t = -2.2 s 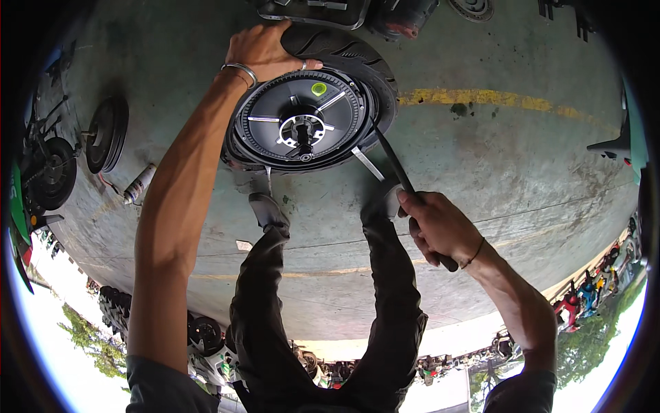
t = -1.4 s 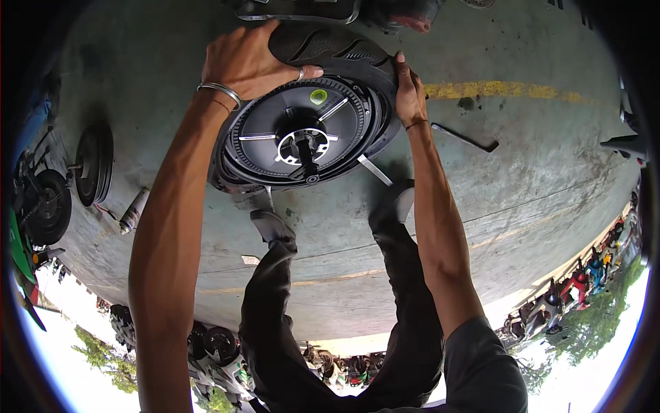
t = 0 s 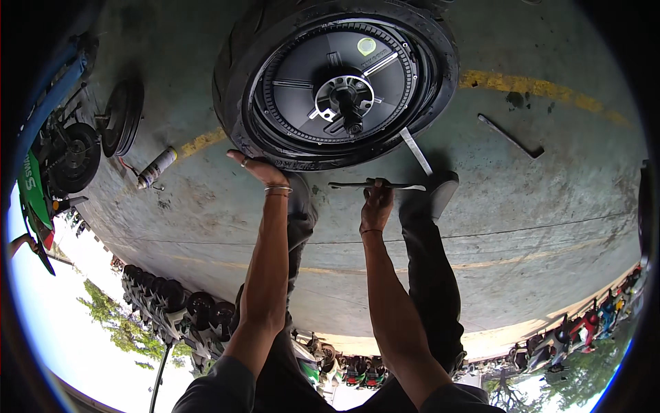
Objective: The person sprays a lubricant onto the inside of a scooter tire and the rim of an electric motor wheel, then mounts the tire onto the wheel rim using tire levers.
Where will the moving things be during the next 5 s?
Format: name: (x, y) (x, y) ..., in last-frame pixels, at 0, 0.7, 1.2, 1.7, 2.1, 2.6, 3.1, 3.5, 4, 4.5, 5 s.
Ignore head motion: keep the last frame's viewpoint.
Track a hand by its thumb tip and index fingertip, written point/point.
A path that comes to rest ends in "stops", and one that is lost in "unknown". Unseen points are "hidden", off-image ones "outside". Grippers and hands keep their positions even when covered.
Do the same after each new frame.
motor wheel with black tire: (336, 83) (322, 86) (321, 87) (329, 86) (330, 89) (329, 86) (322, 93) (334, 91) (323, 95) (327, 90) (327, 90)
flat steel tire lever: (377, 186) (318, 195) (295, 180) (351, 161) (367, 143) (371, 135) (350, 161) (313, 217) (292, 193) (300, 191) (286, 178)
left hand: (221, 155)/(225, 143) (234, 156)/(251, 135) (246, 141)/(239, 116) (274, 139)/(246, 106) (276, 138)/(249, 105) (277, 138)/(247, 102) (271, 141)/(240, 109) (275, 140)/(250, 112) (271, 160)/(261, 149) (301, 190)/(315, 208) (292, 172)/(298, 186)
right hand: (379, 178)/(378, 175) (367, 205)/(370, 206) (329, 171)/(335, 182) (341, 156)/(356, 169) (350, 133)/(360, 147) (358, 129)/(373, 143) (347, 166)/(356, 155) (316, 185)/(320, 199) (299, 179)/(298, 188) (397, 167)/(416, 161) (439, 151)/(445, 145)

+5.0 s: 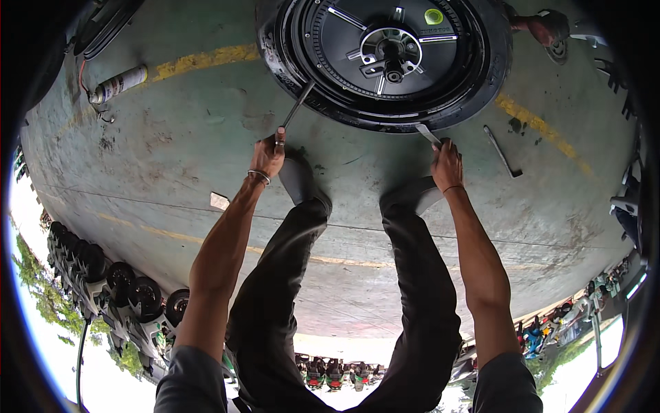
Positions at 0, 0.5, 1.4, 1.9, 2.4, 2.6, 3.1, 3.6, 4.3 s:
motor wheel with black tire: (386, 47) (386, 47) (390, 47) (388, 43) (393, 48) (394, 52) (396, 43) (404, 42) (413, 49)
flat steel tire lever: (284, 126) (289, 132) (296, 113) stops
flat steel tire lever: (435, 141) (473, 127) (490, 125) (517, 178) (473, 20) (452, 31) (472, 143) (435, 155) (439, 160)
left hand: (283, 126)/(278, 146) (299, 133)/(285, 140) outside (461, 15)/outside (464, 8)/outside (466, 10)/outside (454, 15)/outside (458, 10)/outside (471, 21)/outside
right hand: (436, 148)/(442, 144) (459, 109)/(470, 116) (444, 119)/(464, 120) (496, 198)/(505, 177) (454, 101)/(456, 101) (450, 108)/(451, 111) (402, 168)/(413, 168) (398, 177)/(407, 174) (401, 169)/(411, 169)

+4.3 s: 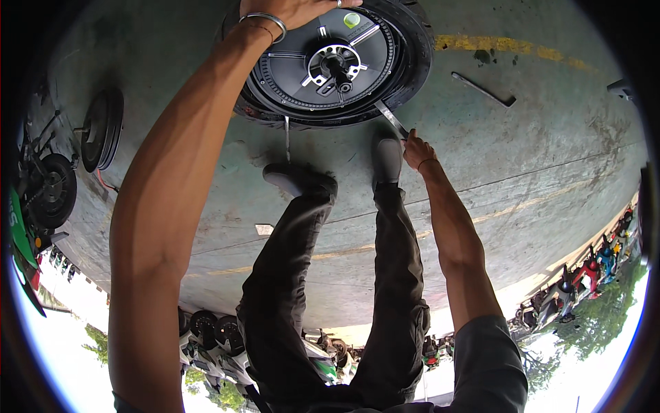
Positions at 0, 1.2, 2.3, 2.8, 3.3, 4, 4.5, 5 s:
motor wheel with black tire: (330, 57) (323, 60) (321, 55) (329, 42) (331, 39) (334, 42) stops
flat steel tire lever: (403, 132) (433, 27) (453, 105) (457, 102) (475, 90) (416, 136) (341, 134) (341, 105)
left hand: (355, 3)/outside (349, 8)/outside (350, 6)/outside (358, 12)/outside (361, 5)/outside outside stops
right hand: (402, 143)/(412, 139) (426, 62)/(424, 54) (454, 115)/(460, 110) (460, 111)/(466, 104) (486, 102)/(486, 95) (428, 143)/(428, 149) (348, 136)/(348, 138) (352, 105)/(348, 108)

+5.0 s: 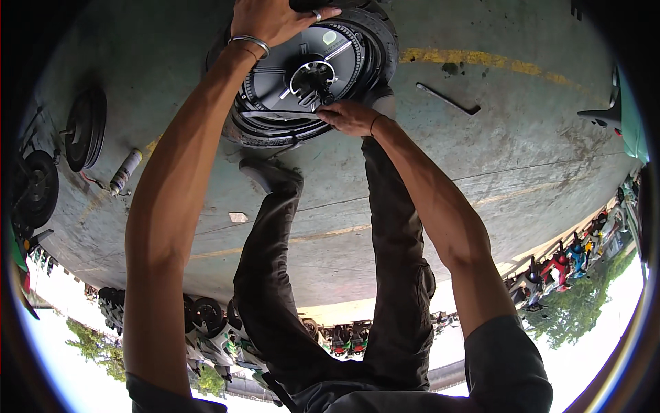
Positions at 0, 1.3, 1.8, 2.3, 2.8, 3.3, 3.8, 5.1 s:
motor wheel with black tire: (307, 72) (264, 74) stops
flat steel tire lever: (285, 152) (285, 152) (285, 152) (333, 133) (345, 196) (443, 119) (396, 53) (435, 102)
flat steel tire lever: (309, 115) (224, 170) (210, 168) (230, 154) (228, 156) (237, 148) (236, 151) (234, 141)
left hand: (337, 12)/outside (207, 199)/(208, 205) (202, 174)/(196, 187) (223, 166)/(218, 169) (230, 154)/(223, 161) (238, 148)/(234, 157) (240, 149)/(235, 159) (236, 143)/(229, 152)
right hand: (319, 116)/(316, 116) (203, 173)/(202, 190) (297, 162)/(295, 165) (330, 130)/(331, 133) (362, 193)/(358, 196) (463, 130)/(464, 126) (427, 64)/(419, 48) (446, 110)/(451, 105)

